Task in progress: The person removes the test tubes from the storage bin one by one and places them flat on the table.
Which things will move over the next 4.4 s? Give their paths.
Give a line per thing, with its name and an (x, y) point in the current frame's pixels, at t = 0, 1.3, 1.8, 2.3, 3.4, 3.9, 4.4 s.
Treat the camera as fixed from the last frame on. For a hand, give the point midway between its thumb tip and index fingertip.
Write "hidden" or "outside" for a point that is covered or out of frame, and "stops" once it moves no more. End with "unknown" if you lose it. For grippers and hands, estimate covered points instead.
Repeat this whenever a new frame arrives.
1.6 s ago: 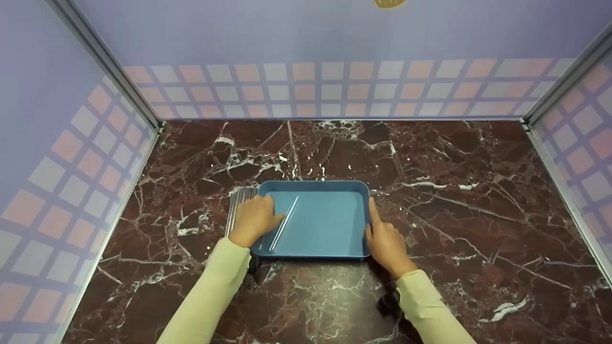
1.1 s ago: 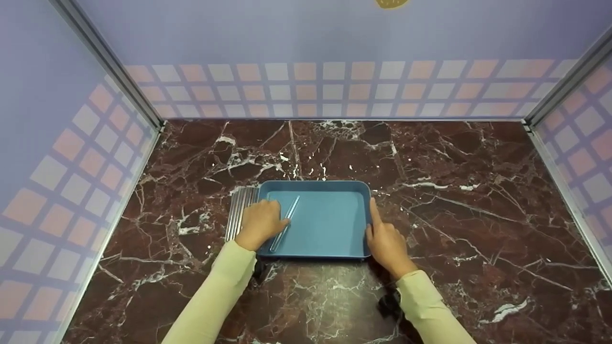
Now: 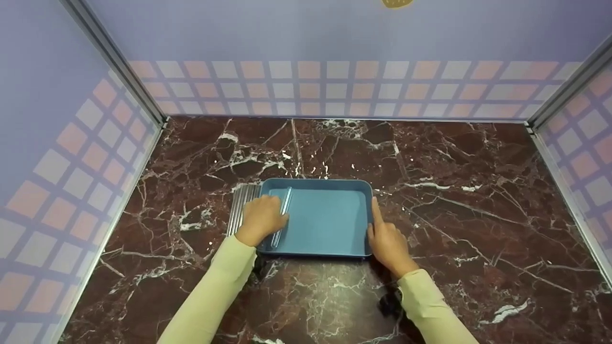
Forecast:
clear glass test tube: (282, 217) (258, 213) (245, 212) (236, 211) (227, 210) stops
left hand: (278, 211) (253, 207) (240, 208) (232, 207) (223, 204) (221, 205) (230, 204)

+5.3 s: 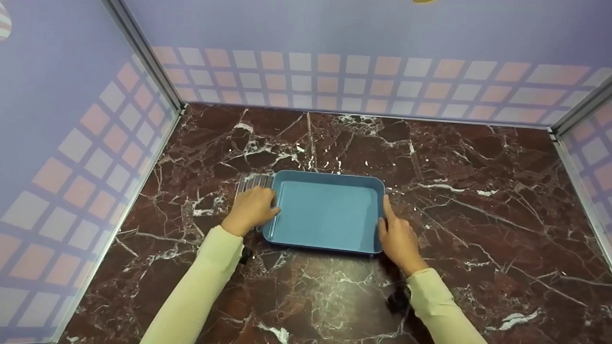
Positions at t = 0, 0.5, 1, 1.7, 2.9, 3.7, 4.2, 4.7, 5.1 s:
clear glass test tube: (276, 211) (276, 211) (278, 211) (282, 209) (262, 200) (234, 195) stops
left hand: (273, 206) (274, 205) (278, 205) (278, 205) (258, 197) (229, 192) (226, 192) (226, 189) (247, 169)
right hand: (380, 203) (380, 203) (380, 203) (379, 204) (380, 203) (380, 203) (380, 203) (381, 197) (376, 187)

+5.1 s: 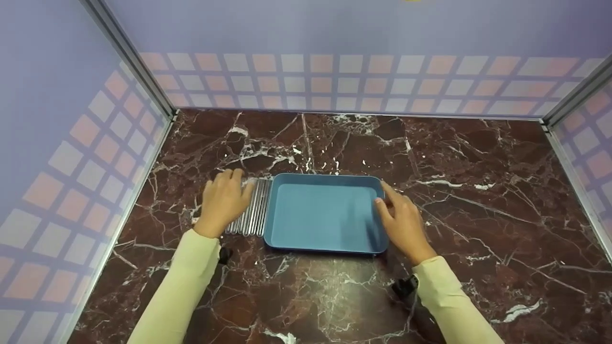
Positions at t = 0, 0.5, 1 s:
left hand: (245, 174) (292, 165) (314, 169)
right hand: (375, 187) (358, 184) (350, 182)

